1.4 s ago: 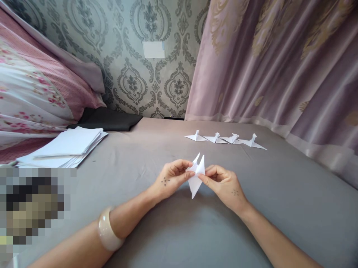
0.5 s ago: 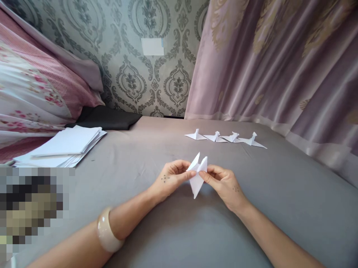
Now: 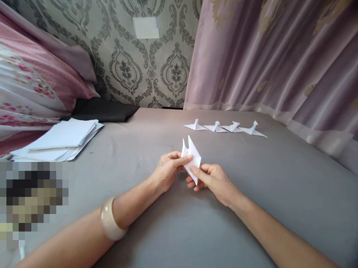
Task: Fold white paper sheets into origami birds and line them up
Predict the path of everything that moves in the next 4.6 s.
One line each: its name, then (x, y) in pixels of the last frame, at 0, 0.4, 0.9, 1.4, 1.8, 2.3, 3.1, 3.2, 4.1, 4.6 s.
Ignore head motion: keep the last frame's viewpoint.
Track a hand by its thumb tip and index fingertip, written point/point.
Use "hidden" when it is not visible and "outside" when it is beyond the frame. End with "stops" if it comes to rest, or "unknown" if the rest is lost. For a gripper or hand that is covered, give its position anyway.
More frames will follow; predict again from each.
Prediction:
partly folded white paper origami bird: (192, 160) (191, 161) (195, 160) (200, 154) (196, 150) (197, 145) (193, 142) (193, 143) (189, 147) (191, 159)
left hand: (194, 156)/(188, 163) (194, 157)/(192, 159) (200, 164)/(201, 163) (202, 156)/(202, 155) (201, 146)/(204, 146) (198, 139)/(200, 142) (199, 143)/(197, 145) (199, 143)/(197, 147) (190, 140)/(193, 145) (194, 149)/(193, 157)
right hand: (190, 167)/(188, 175) (189, 168)/(190, 178) (203, 165)/(201, 165) (204, 157)/(203, 167) (200, 146)/(199, 154) (199, 138)/(197, 145) (197, 140)/(199, 140) (196, 139)/(199, 130) (191, 150)/(189, 148) (194, 152)/(197, 165)

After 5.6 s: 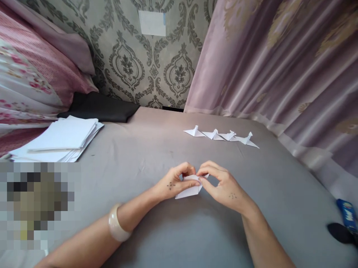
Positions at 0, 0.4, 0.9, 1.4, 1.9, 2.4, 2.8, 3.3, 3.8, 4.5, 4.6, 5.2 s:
partly folded white paper origami bird: (191, 187) (193, 183) (192, 181) (192, 181) (194, 178) (196, 173) (196, 175) (194, 180) (190, 175) stops
left hand: (200, 183)/(194, 178) (198, 182)/(195, 179) (197, 177)/(190, 179) (196, 175)/(189, 177) (195, 172)/(197, 170) (195, 172)/(196, 174) (196, 173)/(196, 176) (198, 173)/(196, 178) (192, 167)/(191, 169) (187, 170)/(186, 176) (185, 170)/(185, 174) (179, 179)/(186, 175)
right hand: (202, 178)/(198, 179) (204, 178)/(202, 184) (201, 177)/(200, 180) (201, 174)/(200, 177) (204, 170)/(202, 161) (200, 171)/(199, 171) (201, 171)/(198, 172) (203, 168)/(199, 171) (191, 171)/(190, 176) (192, 170)/(193, 169) (193, 171)/(194, 168) (198, 181)/(191, 176)

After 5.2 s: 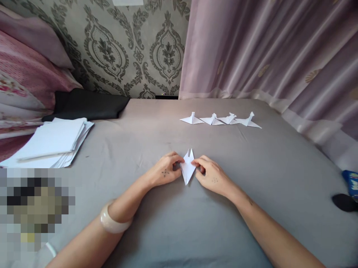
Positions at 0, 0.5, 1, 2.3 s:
left hand: (179, 170)/(185, 165) (182, 169)/(185, 165) (180, 165)/(183, 167) (181, 162)/(180, 166)
right hand: (198, 170)/(191, 166) (196, 169)/(192, 168) (197, 171)/(195, 165) (195, 163)/(195, 169)

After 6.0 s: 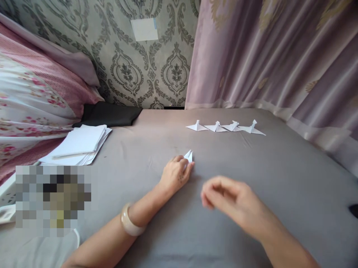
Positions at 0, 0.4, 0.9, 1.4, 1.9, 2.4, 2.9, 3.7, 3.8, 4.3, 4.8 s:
partly folded white paper origami bird: (189, 159) (191, 167) (192, 164) (191, 165) (191, 160) stops
left hand: (192, 164)/(190, 168) (180, 167)/(189, 165) (186, 166)/(188, 169) (185, 167)/(188, 168) (186, 164)/(187, 167) (187, 163)/(186, 167) (187, 163)/(185, 167) (186, 164)/(185, 165) (186, 163)/(184, 165) (179, 150)/(176, 157) (185, 164)/(186, 165)
right hand: (220, 213)/(212, 203) (201, 173)/(191, 166) (200, 169)/(196, 169) (201, 171)/(194, 165) (199, 168)/(195, 171) (199, 165)/(197, 169) (198, 166)/(197, 169) (199, 169)/(190, 167) (199, 173)/(189, 168) (186, 176)/(184, 165) (192, 177)/(188, 168)

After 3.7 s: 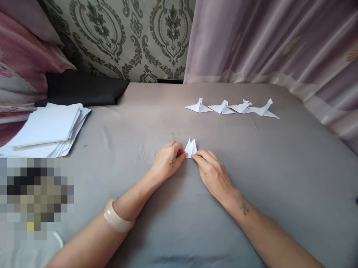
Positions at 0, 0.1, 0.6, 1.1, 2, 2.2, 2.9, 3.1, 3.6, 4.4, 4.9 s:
partly folded white paper origami bird: (191, 150) (191, 150) (189, 151) (191, 150) (191, 165) (190, 163) (193, 161) (194, 159) (193, 161) (193, 162) (196, 161)
left hand: (185, 154)/(184, 156) (185, 153)/(183, 156) (177, 140)/(173, 147) (184, 155)/(186, 156) (185, 164)/(187, 165) (187, 163)/(185, 160) (187, 159)/(190, 151) (187, 160)/(192, 147) (190, 162)/(194, 149) (183, 161)/(193, 145) (197, 159)/(196, 158)
right hand: (201, 162)/(190, 159) (201, 166)/(189, 159) (186, 170)/(183, 157) (192, 172)/(188, 160) (205, 166)/(205, 163) (198, 169)/(199, 167) (201, 162)/(202, 163) (200, 161)/(201, 155) (198, 164)/(194, 158) (202, 163)/(198, 159) (203, 160)/(203, 158)

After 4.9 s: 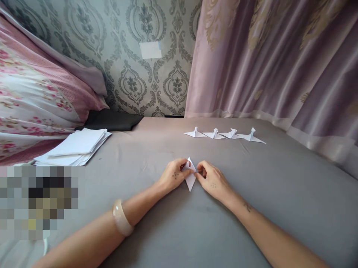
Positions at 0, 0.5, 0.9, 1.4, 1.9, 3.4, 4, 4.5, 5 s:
right hand: (197, 173)/(197, 172) (196, 171)/(195, 170) (193, 168)/(191, 171) (191, 163)/(192, 171) (190, 163)/(192, 170) (194, 167)/(196, 169) (195, 167)/(198, 170) (199, 167)/(198, 167) (198, 167)/(194, 168)

